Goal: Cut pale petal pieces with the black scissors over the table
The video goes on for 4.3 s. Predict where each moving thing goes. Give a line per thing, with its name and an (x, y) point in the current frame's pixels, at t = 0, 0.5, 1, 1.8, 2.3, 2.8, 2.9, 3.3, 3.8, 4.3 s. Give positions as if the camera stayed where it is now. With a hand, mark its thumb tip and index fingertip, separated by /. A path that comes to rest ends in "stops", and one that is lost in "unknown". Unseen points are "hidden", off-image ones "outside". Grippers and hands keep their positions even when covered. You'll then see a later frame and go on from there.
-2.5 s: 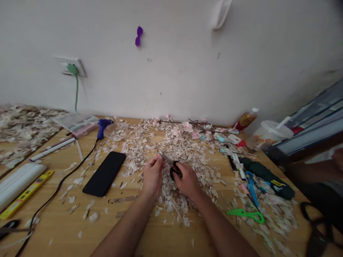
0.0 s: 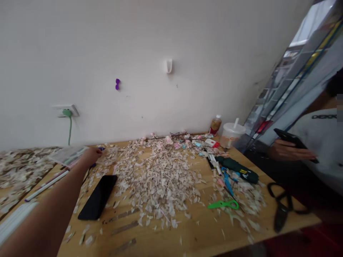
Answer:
left hand: (101, 155)/(101, 156) (163, 178)/(161, 167) (154, 152)/(158, 146) (157, 154)/(157, 146) (161, 154)/(161, 155) (150, 147)/(156, 157) (151, 148)/(157, 154) (158, 150)/(160, 150) (171, 179)/(171, 175) (158, 153)/(158, 152)

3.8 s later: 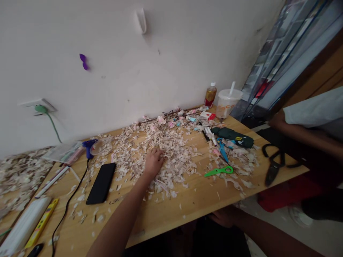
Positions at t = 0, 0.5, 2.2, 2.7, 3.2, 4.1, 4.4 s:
small black-handled scissors: hidden hidden hidden (152, 152) (154, 155) (154, 159) (153, 159)
pale petal piece: hidden (140, 136) (136, 154) (136, 153) stops
left hand: (167, 158)/(166, 154) (148, 136)/(148, 135) (135, 155)/(135, 154) (135, 153)/(135, 152) (135, 152)/(135, 151) (136, 153)/(135, 151) (139, 154)/(137, 152)

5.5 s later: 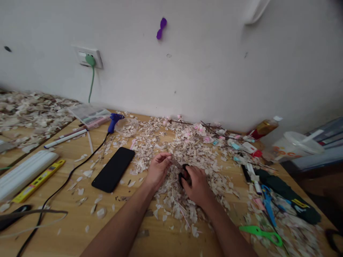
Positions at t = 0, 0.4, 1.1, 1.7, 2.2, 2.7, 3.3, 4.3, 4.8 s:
left hand: (172, 158)/(170, 156) (172, 158)/(169, 154) (174, 159)/(171, 156) (173, 159)/(171, 157) (174, 159)/(171, 158) (174, 160)/(172, 159) (175, 161)/(172, 160) (177, 161)/(175, 162) (174, 161)/(172, 160)

